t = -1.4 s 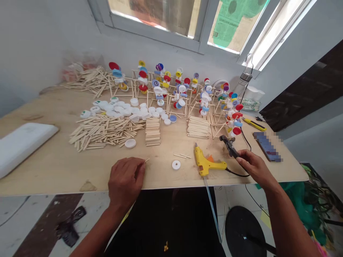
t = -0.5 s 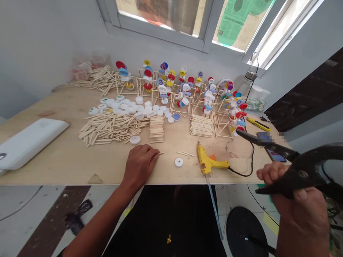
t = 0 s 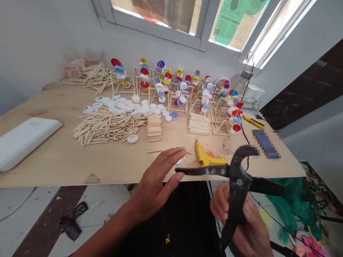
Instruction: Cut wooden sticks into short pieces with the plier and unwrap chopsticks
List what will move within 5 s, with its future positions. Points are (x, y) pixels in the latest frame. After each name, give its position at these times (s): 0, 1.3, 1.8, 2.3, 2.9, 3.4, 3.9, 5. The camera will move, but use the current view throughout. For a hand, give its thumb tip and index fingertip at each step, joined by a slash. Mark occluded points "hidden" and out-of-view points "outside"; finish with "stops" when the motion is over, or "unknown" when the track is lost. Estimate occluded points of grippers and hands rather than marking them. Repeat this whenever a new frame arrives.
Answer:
black cutting pliers: (239, 182) (149, 196) (260, 193) (283, 201) (227, 188) (224, 180) (245, 180) (238, 184)
short wooden stick: (154, 152) (154, 152) (154, 152) (154, 152) (154, 152) (154, 152) (154, 152) (186, 133)
left hand: (178, 172)/(187, 155) (133, 209)/(141, 203) unknown
right hand: (245, 203)/(231, 212) (148, 222)/(148, 217) (246, 204)/(241, 199) (263, 208)/(260, 202) (222, 205)/(215, 201) (213, 225)/(201, 202) (237, 220)/(223, 204) (228, 227)/(216, 212)

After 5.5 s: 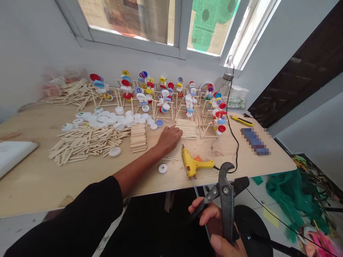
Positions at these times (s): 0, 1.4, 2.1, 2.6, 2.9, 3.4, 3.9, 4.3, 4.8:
black cutting pliers: (226, 193) (219, 193) (209, 192) (202, 173) (200, 175) (200, 177) (200, 177) (198, 177) (180, 194)
short wooden stick: hidden hidden (163, 151) (162, 195) (164, 203) (162, 208) (162, 209) (161, 208) (143, 180)
wooden stick: hidden hidden (169, 150) (168, 197) (169, 203) (170, 203) (170, 203) (170, 201) (155, 173)
left hand: (179, 136)/(180, 139) (178, 140)/(180, 141) (169, 152)/(167, 154) (165, 202)/(168, 203) (166, 208)/(168, 212) (167, 209)/(168, 216) (166, 210)/(167, 218) (165, 210)/(165, 217) (147, 184)/(148, 187)
right hand: (214, 245)/(202, 226) (208, 243)/(197, 228) (195, 239)/(186, 225) (177, 195)/(176, 187) (175, 194)/(176, 195) (176, 194)/(177, 194) (175, 195)/(176, 195) (175, 195)/(175, 196) (166, 227)/(167, 228)

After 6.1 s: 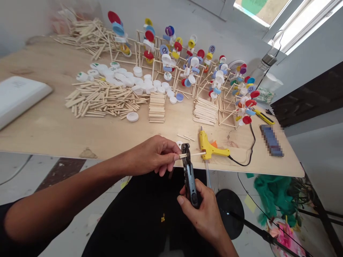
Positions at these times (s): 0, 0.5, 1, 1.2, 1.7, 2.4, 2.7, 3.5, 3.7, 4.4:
black cutting pliers: (189, 172) (188, 173) (188, 172) (188, 173) (188, 172) (185, 182) (183, 185) stops
short wooden stick: (182, 156) (181, 156) (181, 156) (181, 156) (180, 156) (179, 165) (177, 168) stops
wooden stick: (192, 155) (192, 155) (191, 155) (191, 156) (191, 155) (190, 164) (186, 168) stops
left hand: (183, 159)/(178, 164) (182, 159)/(178, 164) (182, 160)/(178, 164) (181, 160)/(178, 164) (181, 159)/(177, 164) (180, 168)/(176, 173) (175, 170)/(176, 177) (173, 173)/(178, 170) (173, 172)/(177, 171) (175, 169)/(177, 173)
right hand: (179, 200)/(182, 198) (179, 199)/(182, 198) (178, 199)/(182, 198) (179, 199)/(183, 199) (178, 199)/(186, 190) (176, 205)/(178, 202) (175, 208)/(177, 207) (173, 213)/(174, 203) (173, 216)/(174, 204) (172, 214)/(173, 201)

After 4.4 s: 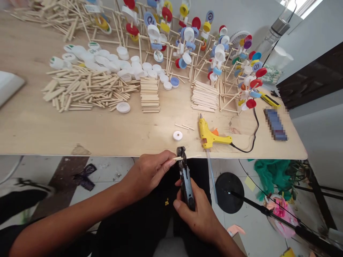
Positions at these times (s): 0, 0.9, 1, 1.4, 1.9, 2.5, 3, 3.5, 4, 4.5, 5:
left hand: (174, 161)/(177, 165) (170, 166)/(178, 162) (171, 166)/(178, 162) (170, 167)/(178, 163) (171, 166)/(177, 162) (170, 165)/(176, 161) (168, 159)/(171, 162) (174, 161)/(175, 166) (175, 160)/(176, 167) (176, 158)/(176, 167) (175, 157)/(174, 167)
right hand: (175, 204)/(175, 191) (175, 204)/(175, 189) (174, 204)/(174, 190) (174, 203)/(174, 190) (173, 201)/(175, 191) (173, 199)/(177, 198) (172, 196)/(173, 189) (174, 196)/(175, 183) (173, 201)/(174, 187) stops

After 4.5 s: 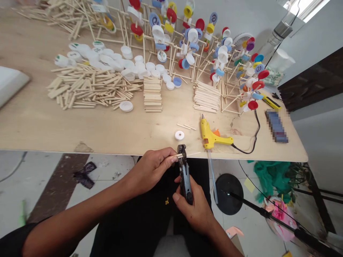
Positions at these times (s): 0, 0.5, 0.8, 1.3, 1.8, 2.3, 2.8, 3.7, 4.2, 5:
black cutting pliers: (184, 172) (184, 172) (183, 173) (180, 169) (177, 164) (175, 163) (174, 164) (174, 164) (174, 164) (181, 160)
short wooden stick: (179, 156) (178, 156) (177, 156) (175, 154) (171, 150) (169, 149) (168, 147) (166, 149) (165, 149) (158, 130)
wooden stick: (188, 154) (187, 153) (186, 154) (185, 152) (180, 148) (178, 146) (177, 145) (175, 146) (167, 150) (162, 130)
left hand: (178, 157)/(177, 167) (177, 157)/(176, 166) (177, 157)/(176, 167) (175, 155)/(174, 163) (171, 152)/(171, 159) (170, 150)/(169, 160) (169, 148)/(168, 159) (164, 150)/(168, 156) (164, 150)/(168, 157) (162, 134)/(161, 137)
right hand: (174, 198)/(174, 186) (173, 198)/(173, 186) (172, 197)/(173, 188) (172, 191)/(174, 186) (173, 184)/(172, 181) (171, 182)/(176, 188) (168, 181)/(172, 187) (169, 181)/(174, 188) (170, 180)/(173, 189) (175, 183)/(180, 184)

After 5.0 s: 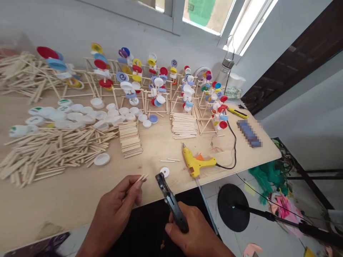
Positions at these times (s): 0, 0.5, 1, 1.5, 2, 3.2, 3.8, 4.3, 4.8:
black cutting pliers: (170, 200) (218, 145) (212, 142) (216, 146) (169, 177) (216, 175) (215, 175) (211, 173) (200, 166)
short wooden stick: (140, 179) (151, 175) (149, 175) (145, 179) (152, 190) hidden hidden hidden (168, 189)
wooden stick: (144, 178) (153, 174) (152, 173) (150, 176) (158, 189) hidden hidden hidden hidden
wooden stick: hidden hidden hidden hidden hidden hidden hidden (168, 150) (178, 189)
left hand: (144, 183)/(145, 184) (153, 181)/(153, 178) (150, 179)/(153, 175) (152, 180)/(152, 179) (160, 195)/(162, 193) (180, 138)/(180, 141) (178, 140)/(179, 143) (162, 154)/(161, 158) (177, 195)/(176, 199)
right hand: (169, 231)/(174, 231) (229, 150)/(227, 148) (224, 139)/(220, 136) (216, 157)/(212, 150) (155, 201)/(156, 194) (202, 193)/(198, 185) (201, 193)/(197, 184) (196, 192)/(192, 183) (181, 186)/(181, 177)

